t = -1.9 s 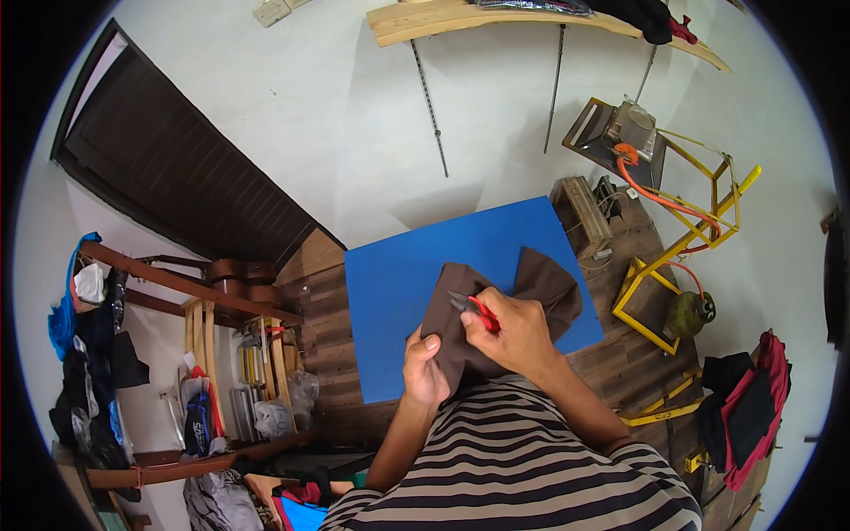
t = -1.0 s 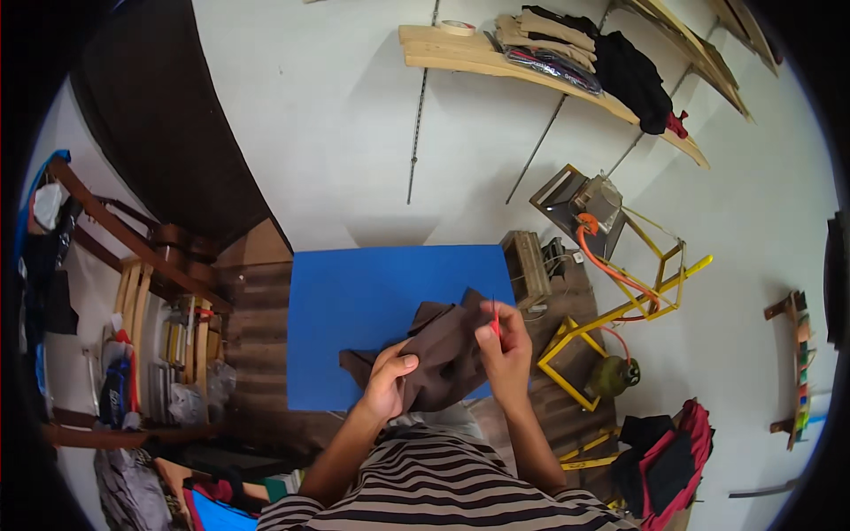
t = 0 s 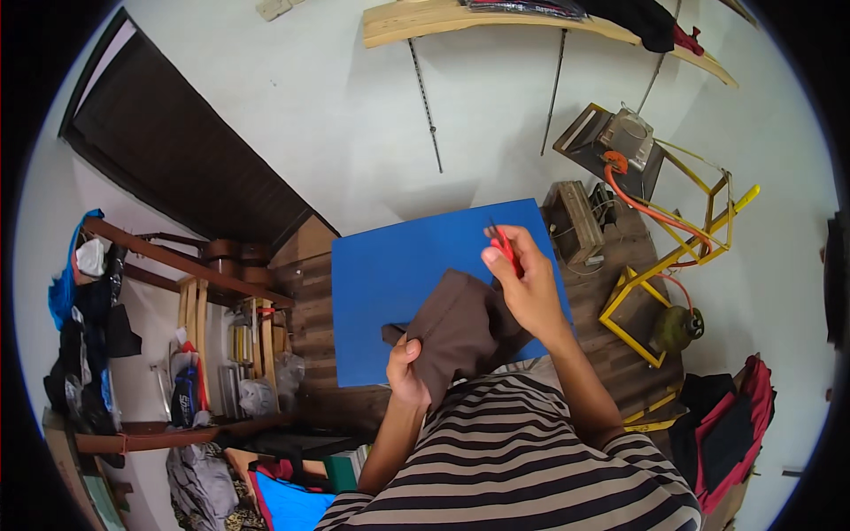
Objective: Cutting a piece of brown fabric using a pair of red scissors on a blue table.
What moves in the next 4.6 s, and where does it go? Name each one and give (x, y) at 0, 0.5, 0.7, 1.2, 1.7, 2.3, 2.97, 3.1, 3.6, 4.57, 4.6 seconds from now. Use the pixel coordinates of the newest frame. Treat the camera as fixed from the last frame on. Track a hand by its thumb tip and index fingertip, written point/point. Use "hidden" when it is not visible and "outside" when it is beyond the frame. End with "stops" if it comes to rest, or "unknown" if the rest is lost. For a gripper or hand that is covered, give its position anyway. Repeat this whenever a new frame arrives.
brown fabric garment: (458, 329) (489, 311) (498, 310) (487, 297) (493, 295) (505, 306) (476, 309) (477, 309) (482, 311) stops
red thread snips: (503, 247) (529, 282) (534, 282) (519, 285) (520, 289) (568, 244) (513, 279) (515, 279) (515, 291) (498, 326) (496, 329)
left hand: (412, 344)/(441, 306) (452, 325)/(476, 290) (470, 325)/(490, 288) (465, 310)/(488, 279) (476, 301)/(497, 274) (465, 313)/(479, 297) (445, 315)/(467, 285) (448, 314)/(473, 285) (458, 320)/(479, 288) (457, 330)/(478, 298) (457, 330)/(479, 298)
right hand: (490, 250)/(495, 243) (510, 288)/(533, 278) (519, 285)/(537, 272) (505, 284)/(524, 275) (503, 293)/(525, 281) (545, 245)/(547, 259) (503, 285)/(517, 282) (503, 282)/(521, 282) (505, 296)/(524, 294) (481, 332)/(503, 330) (482, 333)/(503, 331)

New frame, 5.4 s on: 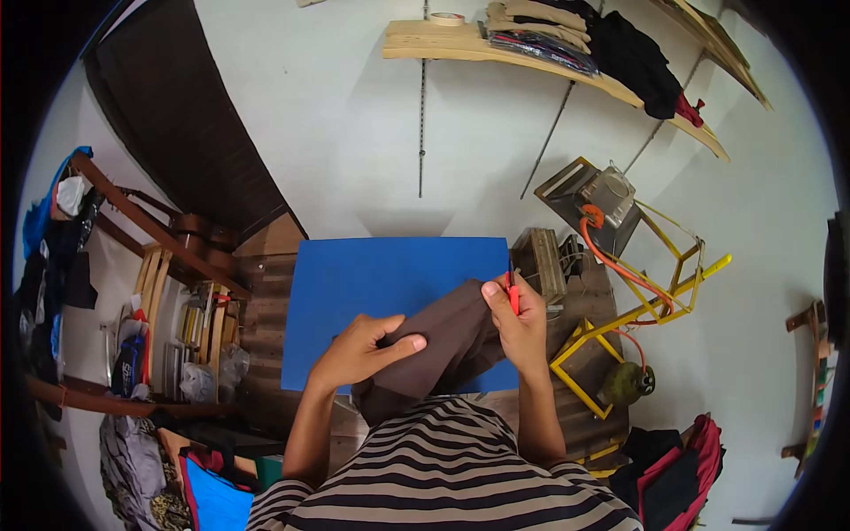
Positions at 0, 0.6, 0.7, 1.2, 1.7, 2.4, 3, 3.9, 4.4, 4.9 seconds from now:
brown fabric garment: (442, 345) (425, 335) (419, 332) (435, 330) (442, 334) (439, 336) (449, 348) (436, 312) (429, 330) (452, 353)
red thread snips: (513, 291) (502, 271) (489, 288) (481, 316) (478, 329) (479, 339) (516, 295) (491, 245) (476, 302) (498, 340)
left hand: (412, 342)/(401, 350) (362, 336)/(406, 313) (358, 330)/(403, 308) (405, 334)/(439, 309) (425, 343)/(453, 316) (410, 350)/(435, 317) (412, 383)/(423, 372) (377, 337)/(407, 328) (392, 341)/(424, 321) (423, 381)/(448, 373)
right hand: (490, 285)/(491, 299) (489, 279)/(491, 280) (480, 293)/(491, 284) (466, 312)/(483, 307) (462, 325)/(481, 324) (468, 350)/(478, 330) (493, 290)/(496, 302) (471, 241)/(475, 256) (463, 310)/(481, 289) (484, 338)/(500, 323)

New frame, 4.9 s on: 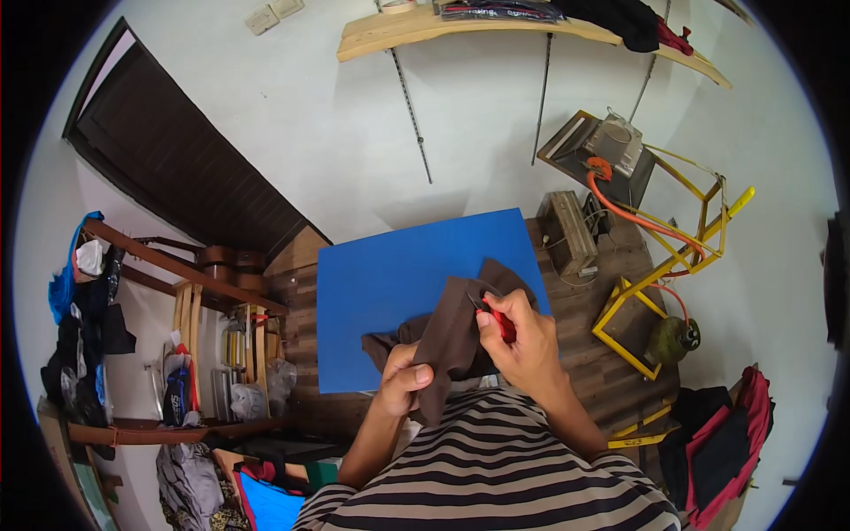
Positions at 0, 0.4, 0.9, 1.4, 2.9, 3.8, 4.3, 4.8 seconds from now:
brown fabric garment: (449, 337) (451, 341) (459, 336) (472, 347) (445, 338) (438, 332) (431, 330) (438, 339)
red thread snips: (495, 317) (489, 342) (492, 345) (550, 283) (488, 304) (468, 331) (452, 332) (472, 317)
left hand: (419, 370)/(450, 358) (434, 385)/(464, 367) (449, 369)/(477, 348) (437, 358)/(459, 343) (414, 356)/(447, 315) (420, 361)/(451, 320) (416, 359)/(450, 312) (426, 309)/(443, 308)
right hand: (480, 318)/(495, 300) (474, 348)/(489, 326) (475, 351)/(488, 322) (525, 283)/(528, 295) (475, 305)/(492, 297) (452, 333)/(470, 325) (442, 342)/(454, 338) (455, 327)/(472, 318)

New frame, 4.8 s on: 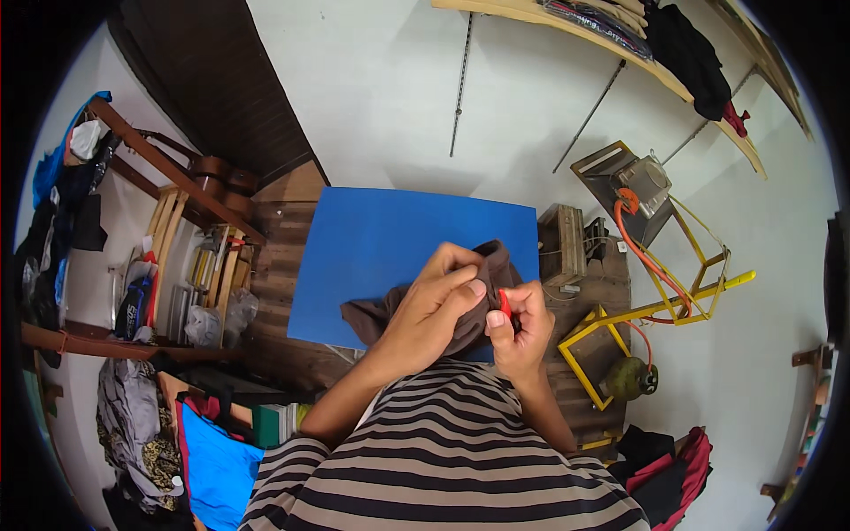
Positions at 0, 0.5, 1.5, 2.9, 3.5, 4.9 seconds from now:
brown fabric garment: (471, 316) (486, 302) (473, 343) (494, 344) (488, 351) (520, 289)
red thread snips: (503, 303) (524, 296) (515, 340) (534, 347) (526, 351) (660, 291)
left hand: (471, 281)/(482, 285) (500, 254)/(486, 277) (518, 281)/(492, 298) (541, 277)/(520, 297) (540, 281)/(518, 296) (487, 246)/(498, 232)
right hand: (485, 308)/(501, 303) (506, 297)/(522, 289) (490, 343)/(511, 331) (510, 349)/(534, 337) (507, 349)/(530, 343) (636, 288)/(640, 271)

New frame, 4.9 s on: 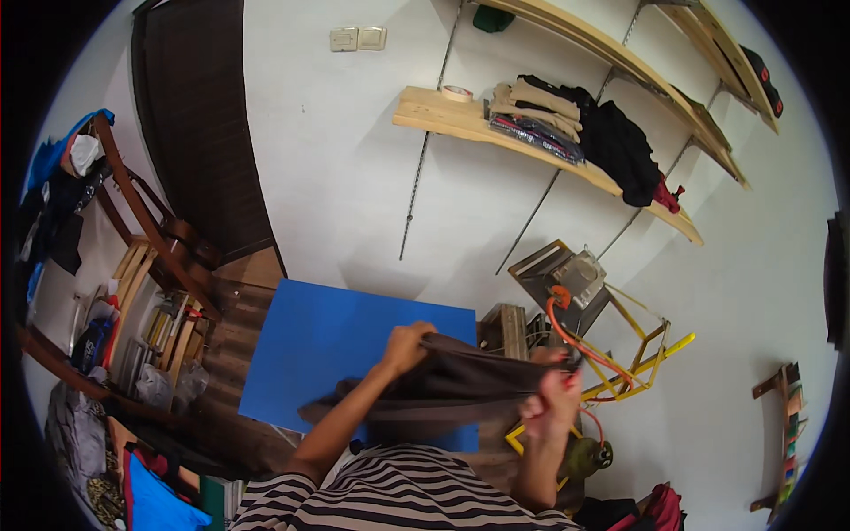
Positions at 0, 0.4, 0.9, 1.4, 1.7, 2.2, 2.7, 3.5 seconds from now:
brown fabric garment: (452, 382) (450, 372) (358, 370) (338, 404) (332, 405) (351, 365) (390, 360) (459, 378)
red thread snips: (571, 372) (657, 323) (468, 261) (379, 339) (385, 348) (408, 332) (433, 350) (484, 373)
left hand: (425, 345)/(435, 333) (272, 341)/(280, 336) (230, 368)/(237, 369) (357, 365)/(360, 356) (363, 372)/(360, 374) (358, 301)/(374, 326) (406, 304)/(425, 329) (467, 317)/(480, 347)
right hand: (547, 373)/(553, 358) (664, 317)/(650, 323) (442, 267)/(449, 270) (351, 346)/(353, 344) (360, 351)/(362, 348) (392, 341)/(410, 327) (416, 356)/(438, 334) (470, 376)/(492, 366)

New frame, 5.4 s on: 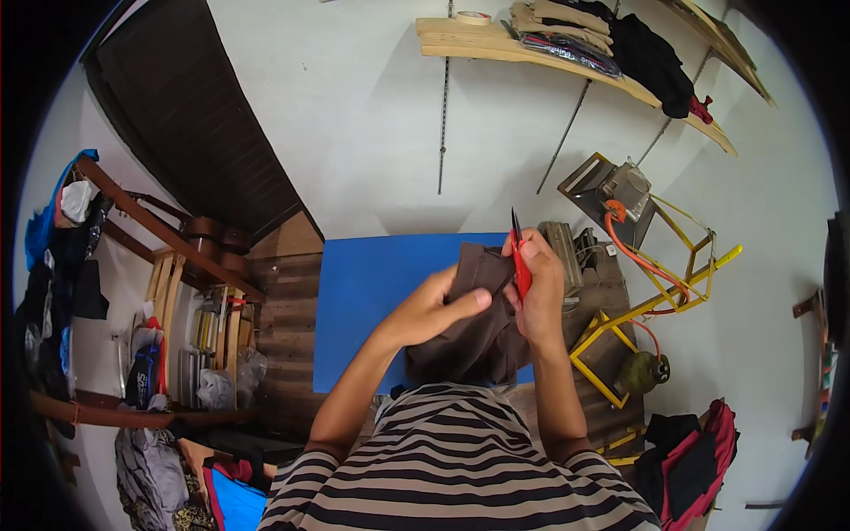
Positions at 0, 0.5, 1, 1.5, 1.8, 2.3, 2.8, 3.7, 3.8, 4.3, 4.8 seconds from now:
brown fabric garment: (471, 325) (452, 293) (443, 294) (450, 293) (464, 279) (470, 296) (454, 308) (442, 302) (436, 300) (440, 292) (441, 285)
red thread snips: (521, 262) (498, 223) (470, 289) (480, 295) (485, 300) (499, 315) (508, 268) (497, 260) (486, 276) (475, 278) (478, 275)
left hand: (481, 284)/(490, 286) (414, 260)/(447, 256) (428, 250)/(452, 261) (444, 236)/(465, 252) (457, 224)/(475, 242) (464, 227)/(479, 245) (477, 237)/(480, 267) (406, 308)/(430, 291) (396, 301)/(423, 286) (406, 318)/(437, 303) (410, 314)/(437, 301)
right hand: (528, 242)/(507, 255) (491, 216)/(498, 216) (456, 296)/(472, 287) (467, 302)/(485, 295) (474, 305)/(494, 298) (474, 317)/(497, 307) (475, 272)/(496, 271) (476, 256)/(492, 261) (467, 277)/(484, 278) (463, 280)/(480, 284) (464, 274)/(483, 278)

